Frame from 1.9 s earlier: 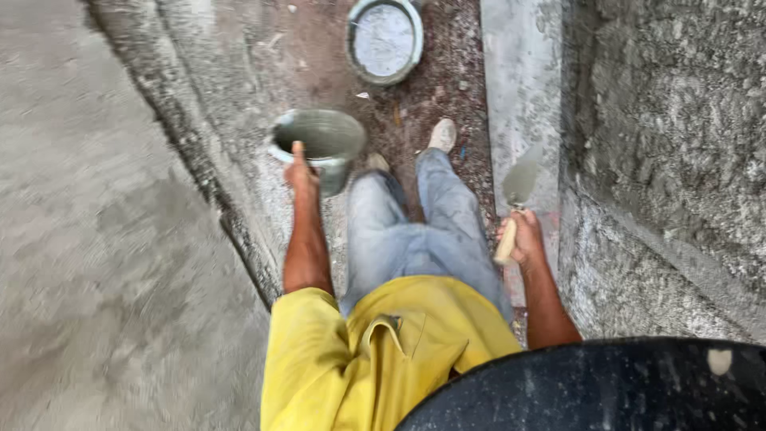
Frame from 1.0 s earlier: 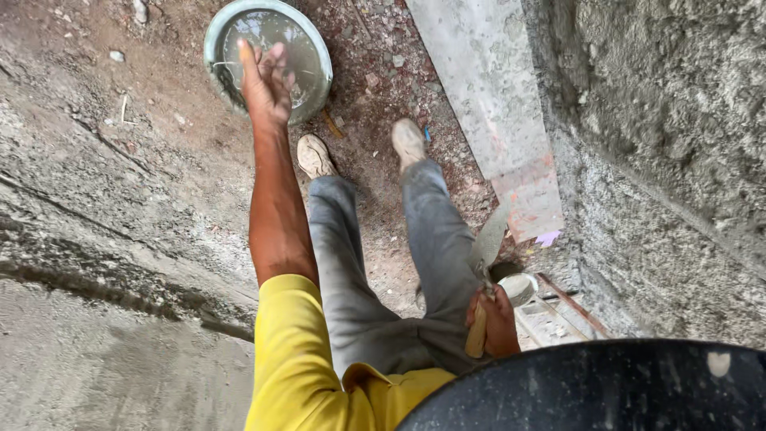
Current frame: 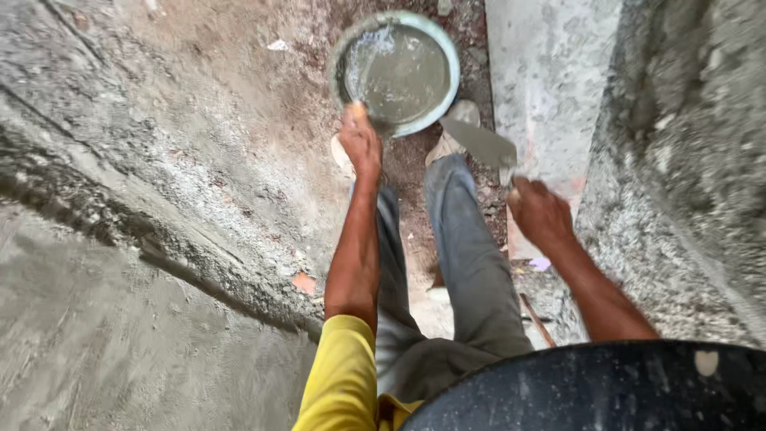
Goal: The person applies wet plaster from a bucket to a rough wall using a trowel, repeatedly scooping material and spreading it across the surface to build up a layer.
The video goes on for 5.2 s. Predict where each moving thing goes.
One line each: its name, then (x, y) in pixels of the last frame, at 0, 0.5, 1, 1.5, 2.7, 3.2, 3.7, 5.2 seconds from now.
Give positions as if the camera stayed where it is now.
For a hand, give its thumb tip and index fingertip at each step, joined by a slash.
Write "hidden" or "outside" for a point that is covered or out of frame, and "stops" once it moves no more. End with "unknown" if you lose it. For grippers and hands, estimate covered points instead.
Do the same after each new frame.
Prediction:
plaster bucket with light blue rim: (395, 74) (426, 67) (390, 74) (390, 74) (420, 67) (418, 73) (425, 66) (420, 74)
wooden-handled trowel: (498, 156) (430, 79) (423, 133) (757, 194) (442, 126) outside (487, 47) (484, 54)
left hand: (359, 101)/(363, 102) (352, 80)/(348, 78) (303, 101)/(309, 97) (307, 205)/(307, 218) (352, 117)/(366, 115) (392, 117)/(379, 110) (411, 117)/(380, 91) (391, 107)/(387, 92)
right hand: (508, 199)/(518, 181) (433, 100)/(435, 94) (442, 169)/(448, 150) (719, 264)/(720, 236) (465, 155)/(469, 132) outside (492, 82)/(498, 86) (486, 95)/(493, 90)

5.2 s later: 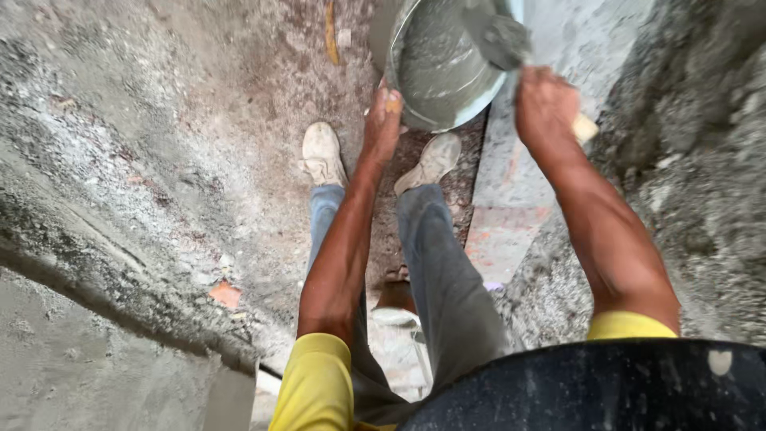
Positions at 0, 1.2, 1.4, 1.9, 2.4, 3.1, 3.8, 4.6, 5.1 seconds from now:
plaster bucket with light blue rim: (443, 57) (428, 72) (428, 72) (441, 69) (450, 69) (422, 66) (424, 58) stops
wooden-handled trowel: (515, 50) (712, 252) (513, 67) (454, 106) (507, 247) (535, 178) (490, 20) (423, 88) (445, 64)
left hand: (394, 95)/(386, 79) (327, 107)/(337, 111) (358, 110)/(361, 108) (376, 113)/(381, 107) (363, 94)/(348, 86) (382, 88)/(336, 85) (399, 93)/(387, 81) (340, 69)/(353, 53) (338, 29)/(327, 12)
right hand: (509, 97)/(517, 94) (717, 318)/(721, 308) (531, 117)/(538, 115) (465, 131)/(472, 121) (533, 290)/(530, 283) (551, 232)/(560, 223) (500, 59)/(509, 35) (444, 87)/(421, 91) (446, 107)/(454, 90)

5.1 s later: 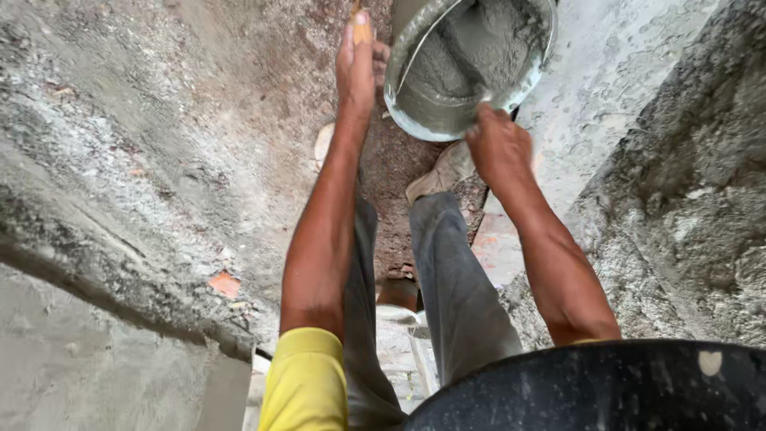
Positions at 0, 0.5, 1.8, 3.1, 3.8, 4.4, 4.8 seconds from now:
plaster bucket with light blue rim: (469, 62) (469, 62) (469, 62) (469, 62) (469, 62) (464, 69) (451, 74)
wooden-handled trowel: (479, 81) (572, 149) (454, 81) (482, 58) (510, 51) (579, 155) (484, 60)
left hand: (367, 35)/(354, 13) (541, 85)/outside (525, 211)/(511, 161) (512, 204)/(501, 165) (524, 211)/(513, 169) (435, 33)/(415, 38) (408, 116)/(395, 113)
right hand: (477, 126)/(486, 110) (577, 162)/(559, 174) (490, 119)/(497, 107) (516, 82)/(505, 68) (536, 103)/(546, 91) (549, 214)/(556, 208) (491, 100)/(487, 86)

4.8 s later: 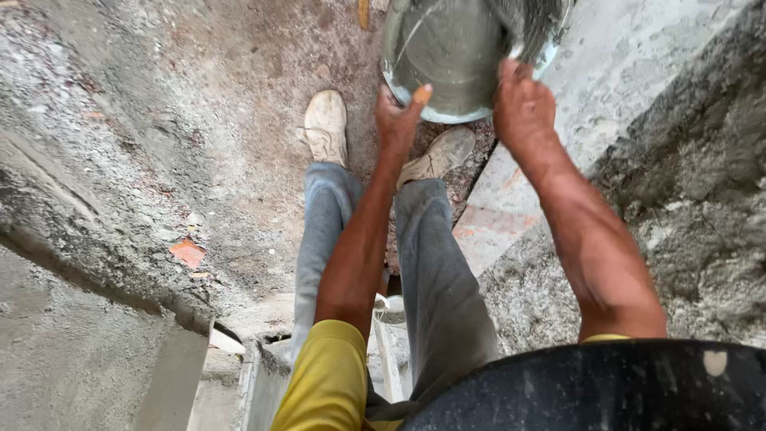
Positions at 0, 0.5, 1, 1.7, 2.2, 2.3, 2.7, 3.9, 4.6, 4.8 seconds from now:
plaster bucket with light blue rim: (472, 50) (490, 39) (495, 55) (503, 179) outside outside outside outside outside outside
wooden-handled trowel: (515, 38) (603, 42) (508, 53) (449, 208) outside outside outside outside outside outside
left hand: (423, 88)/(407, 85) (450, 48)/(424, 58) (460, 58)/(437, 71) (466, 210)/(438, 216) outside outside outside outside outside outside
right hand: (514, 83)/(513, 68) (598, 84)/(606, 90) (513, 105)/(509, 90) (440, 241)/(448, 220) outside outside outside outside outside outside

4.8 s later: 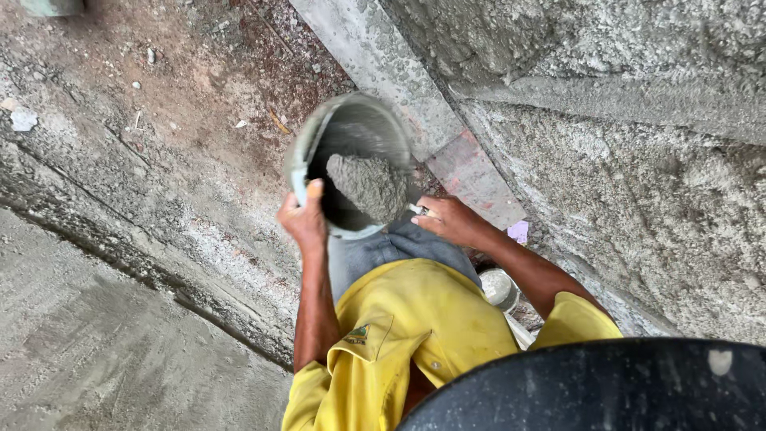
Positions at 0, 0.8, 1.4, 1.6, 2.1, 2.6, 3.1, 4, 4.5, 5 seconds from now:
plaster bucket with light blue rim: (349, 165) (350, 168) (317, 170) (286, 175) (338, 159) (304, 160) (259, 162) (292, 136) (238, 174) (349, 132)
wooden-handled trowel: (388, 198) (426, 145) (378, 184) (470, 101) (408, 134) (347, 182) (461, 9) (333, 166) outside (380, 131)
left hand: (317, 182)/(315, 200) (345, 171)/(338, 185) (286, 188)/(285, 211) (278, 182)/(273, 208) (342, 158)/(334, 172) (262, 185)/(271, 202) (248, 168)/(244, 198) (245, 162)/(257, 182) (229, 180)/(228, 208) (339, 134)/(316, 158)
right hand: (415, 220)/(420, 208) (438, 159)/(435, 151) (411, 210)/(412, 206) (484, 129)/(480, 127) (430, 144)/(427, 136) (383, 198)/(387, 191) (483, 55)/(485, 54) (366, 180)/(369, 170) outside (400, 162)/(398, 151)

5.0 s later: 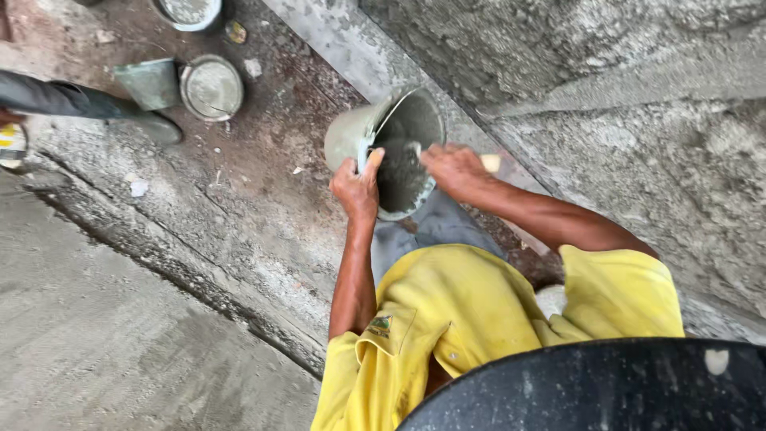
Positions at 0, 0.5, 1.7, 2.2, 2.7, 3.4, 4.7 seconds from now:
plaster bucket with light blue rim: (387, 150) (388, 148) (354, 168) (373, 188) (298, 241) (265, 319) (294, 294)
wooden-handled trowel: (413, 148) (406, 189) (394, 157) (398, 223) (622, 106) (541, 126) (522, 117)
left hand: (379, 151)/(362, 174) (377, 161)/(370, 174) (362, 172)/(341, 194) (354, 204)/(339, 225) (267, 271)/(276, 293) (234, 379)/(256, 396) (269, 340)/(282, 365)
right hand: (433, 172)/(430, 162) (418, 204)/(419, 188) (417, 191)/(410, 180) (417, 245)/(419, 232) (628, 139)/(618, 145) (552, 151)/(558, 151) (532, 133)/(538, 133)

